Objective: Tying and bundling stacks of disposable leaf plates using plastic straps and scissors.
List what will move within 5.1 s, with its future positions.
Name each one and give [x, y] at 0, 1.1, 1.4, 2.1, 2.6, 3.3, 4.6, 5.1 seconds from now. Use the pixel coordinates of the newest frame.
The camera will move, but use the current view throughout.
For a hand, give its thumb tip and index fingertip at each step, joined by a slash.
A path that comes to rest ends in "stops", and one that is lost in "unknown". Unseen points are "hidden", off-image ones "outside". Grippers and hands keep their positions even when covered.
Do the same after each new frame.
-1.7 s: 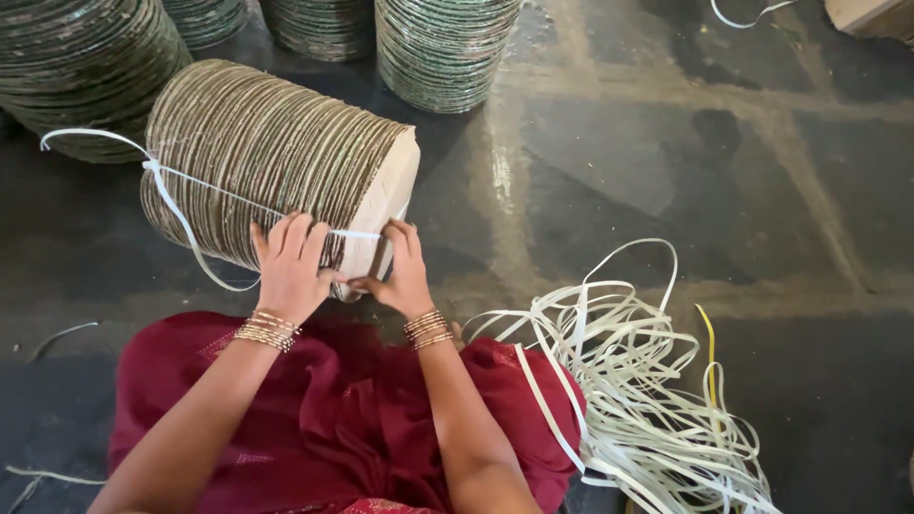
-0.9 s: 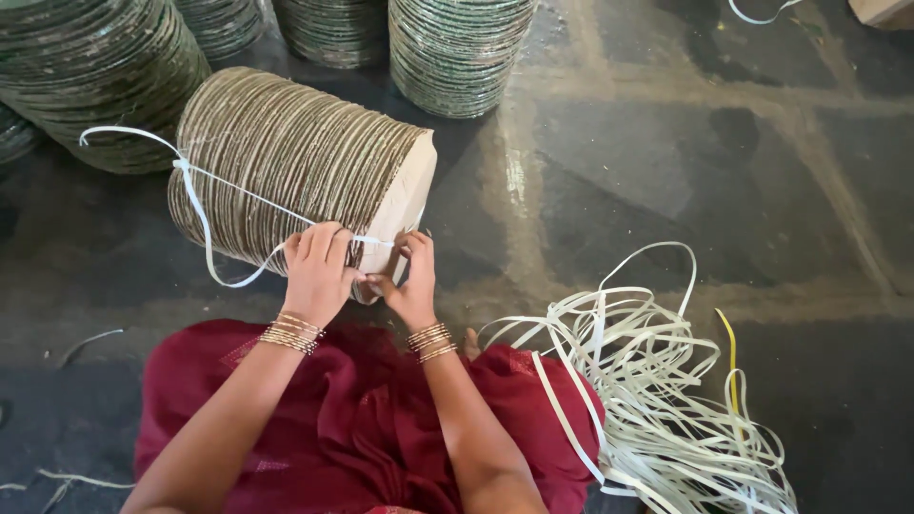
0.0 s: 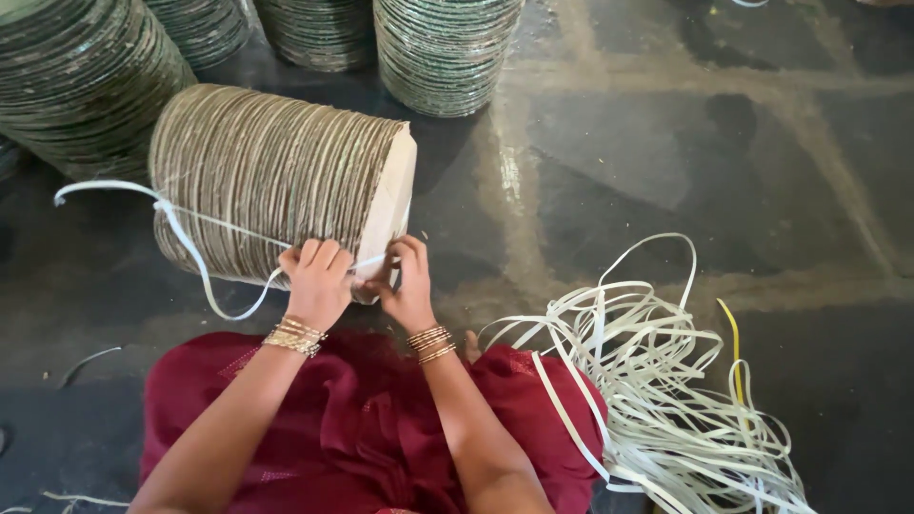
strapped stack of leaf plates: [281, 188] [227, 221] [251, 167] [275, 142] [279, 136] [229, 213] hidden hidden
left hand: [355, 276]/[348, 269] [307, 345]/[304, 339] [319, 266]/[311, 248] [333, 204]/[331, 171] [337, 201]/[328, 180] [278, 287]/[250, 223] unknown
right hand: [372, 280]/[390, 247] [356, 284]/[367, 258] [356, 263]/[368, 220] [346, 230]/[373, 186] [400, 197]/[413, 182] [463, 196]/[468, 196] outside outside

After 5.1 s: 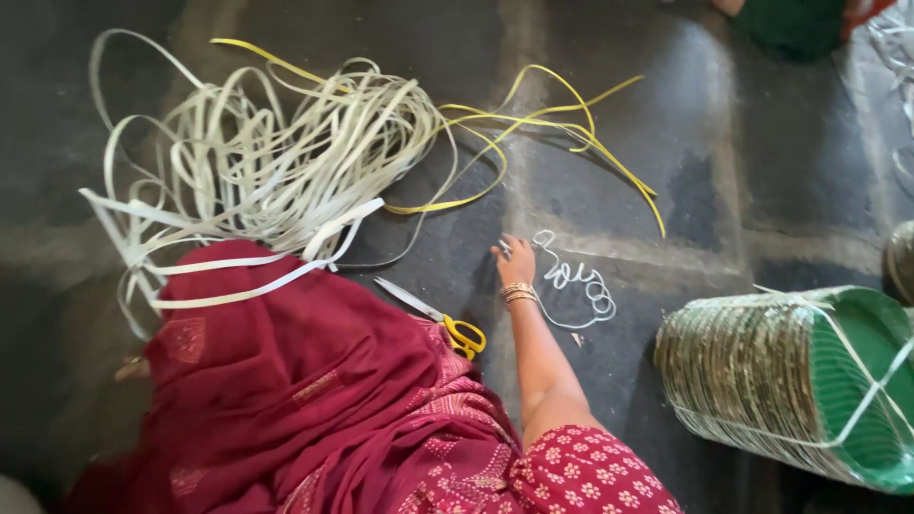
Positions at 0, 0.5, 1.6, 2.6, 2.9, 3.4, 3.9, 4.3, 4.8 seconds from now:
curly white plastic strap: [574, 281] [503, 249] [217, 376] [211, 371] [160, 391] outside outside outside outside
right hand: [492, 248]/[507, 231] [414, 223]/[416, 225] [54, 476]/[49, 477] [15, 472]/[2, 479] [37, 492]/[23, 484] [83, 485]/[47, 468] [79, 408]/[64, 408] outside outside

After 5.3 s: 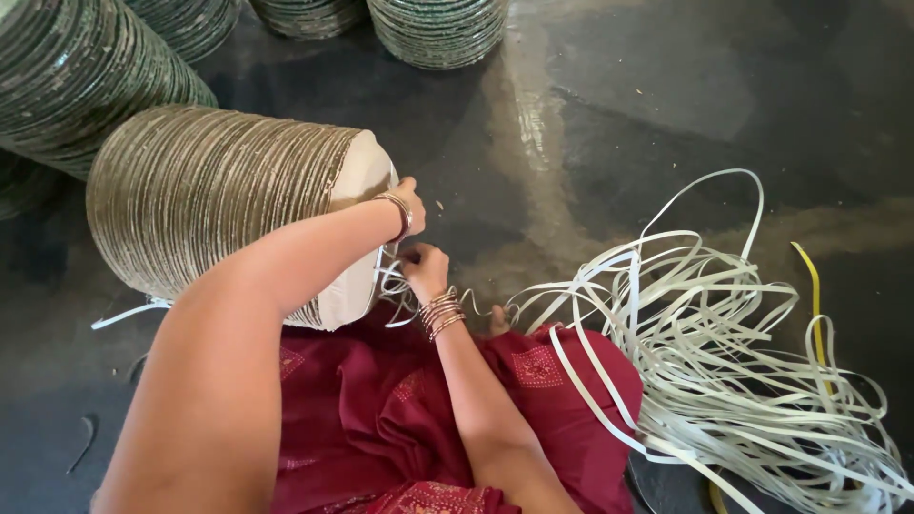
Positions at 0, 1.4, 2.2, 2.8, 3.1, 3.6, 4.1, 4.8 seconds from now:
strapped stack of leaf plates: [240, 214] [240, 214] [240, 214] [240, 214] [240, 214] [255, 189] [242, 196] [245, 199]
curly white plastic strap: [397, 286] [405, 282] [372, 233] [411, 235] [399, 223] [395, 231] [395, 207] [407, 235]
left hand: [393, 233]/[397, 227] [387, 255]/[388, 240] [299, 128]/[294, 120] [370, 306]/[403, 272] [393, 259]/[405, 237] [396, 194]/[394, 191] [403, 153]/[404, 162] [376, 215]/[371, 197]
right hand: [403, 258]/[403, 252] [399, 244]/[397, 226] [440, 219]/[420, 233] [394, 261]/[388, 237] [395, 262]/[394, 234] [414, 233]/[394, 248] [386, 248]/[388, 250] [383, 267]/[385, 260]

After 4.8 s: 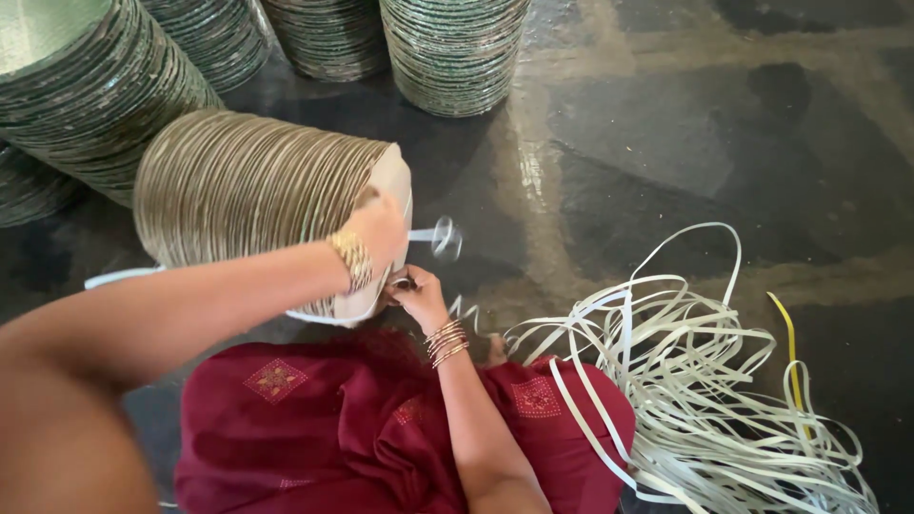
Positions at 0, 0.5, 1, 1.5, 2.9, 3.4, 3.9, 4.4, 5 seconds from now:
strapped stack of leaf plates: [271, 211] [260, 238] [263, 236] [269, 245] [249, 240] [250, 232] [249, 233] [248, 226] [256, 225]
curly white plastic strap: [414, 257] [412, 265] [394, 259] [397, 258] [382, 262] [380, 250] [384, 260] [384, 259] [391, 263]
left hand: [388, 235]/[384, 219] [389, 250]/[383, 244] [395, 223]/[396, 210] [388, 225]/[390, 219] [357, 277]/[363, 278] [361, 294]/[365, 292] [364, 305]/[369, 304] [367, 248]/[374, 251] [381, 229]/[381, 228]
right hand: [388, 287]/[390, 281] [388, 296]/[392, 279] [389, 307]/[390, 295] [396, 282]/[399, 281] [379, 194]/[371, 192] [378, 197]/[366, 188] [377, 204]/[371, 194] [408, 217]/[401, 202] [412, 227]/[406, 203]

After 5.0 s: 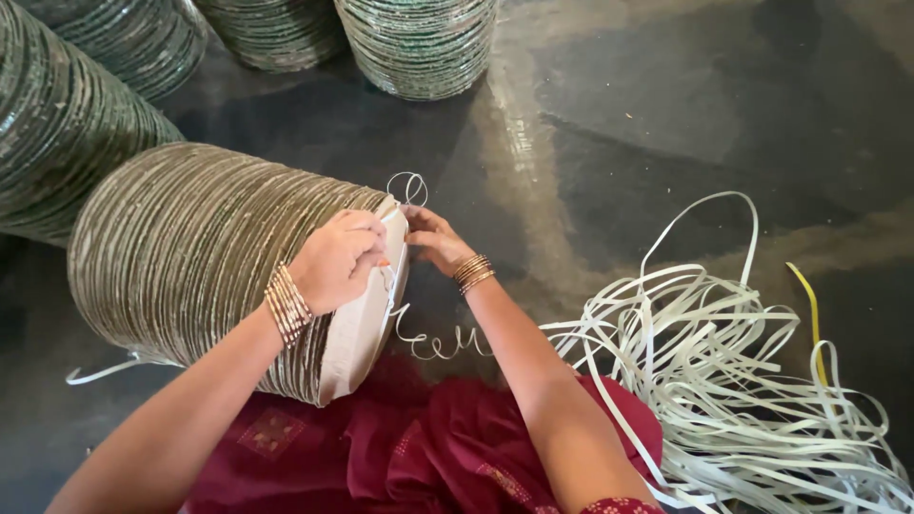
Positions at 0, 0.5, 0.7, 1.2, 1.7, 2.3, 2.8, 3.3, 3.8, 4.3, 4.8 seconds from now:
strapped stack of leaf plates: [236, 268] [240, 261] [238, 257] [240, 263] [258, 261] [282, 246] [214, 235] [222, 243] stops
curly white plastic strap: [393, 293] [397, 291] [399, 290] [387, 237] [359, 190] [325, 166] [439, 289] [429, 280] [449, 258] [456, 255] [449, 260]
left hand: [377, 256]/[377, 255] [389, 242]/[388, 241] [390, 226]/[388, 225] [362, 235]/[362, 228] [134, 55]/[137, 52] [64, 151]/[63, 153] [409, 281]/[408, 262] [375, 275]/[387, 256] [387, 246]/[390, 242] [410, 226]/[411, 224] [408, 213]/[413, 207]
right hand: [408, 237]/[398, 210] [410, 231]/[406, 208] [410, 232]/[412, 227] [402, 279]/[402, 277] [411, 287]/[410, 283] [448, 289]/[439, 271] [402, 231]/[402, 234] [376, 290]/[376, 272] [384, 280]/[384, 273] [386, 287]/[387, 285] [388, 266]/[390, 269]

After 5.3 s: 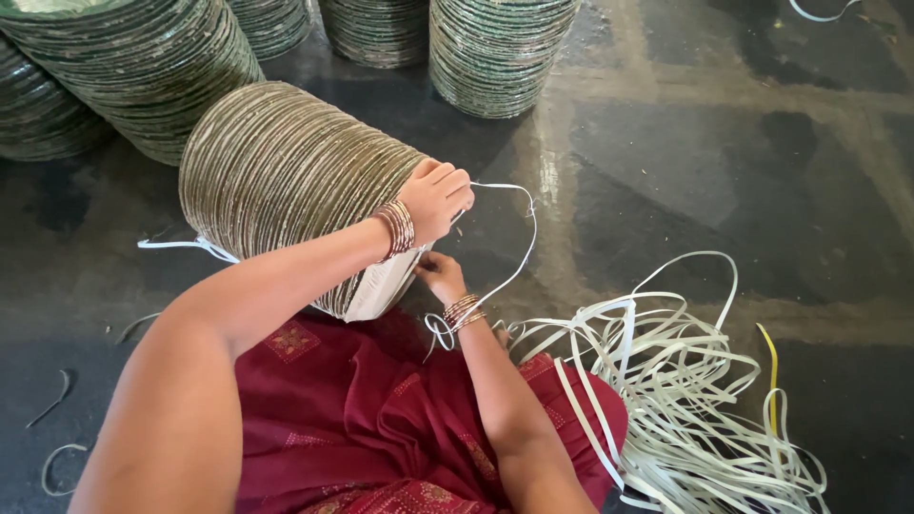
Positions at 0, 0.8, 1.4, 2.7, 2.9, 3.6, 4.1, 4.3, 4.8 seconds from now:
strapped stack of leaf plates: [307, 197] [332, 220] [356, 222] [250, 192] [282, 204] [462, 140] [485, 127] [487, 132] [483, 144]
curly white plastic strap: [478, 260] [434, 198] [394, 161] [369, 188] [392, 163] [460, 69] [508, 52] [507, 61] [510, 72]
left hand: [461, 210]/[465, 205] [354, 108]/[364, 110] [201, 76]/[205, 72] [255, 154]/[250, 163] [255, 149]/[250, 155] [445, 88]/[447, 87] [501, 72]/[489, 63] [492, 81]/[485, 71] [491, 98]/[486, 85]
right hand: [415, 268]/[416, 262] [429, 269]/[426, 260] [453, 294]/[460, 276] [364, 321]/[392, 278] [361, 324]/[397, 282] [480, 261]/[458, 261] [450, 246]/[422, 242] [421, 250]/[420, 250] [406, 266]/[409, 267]

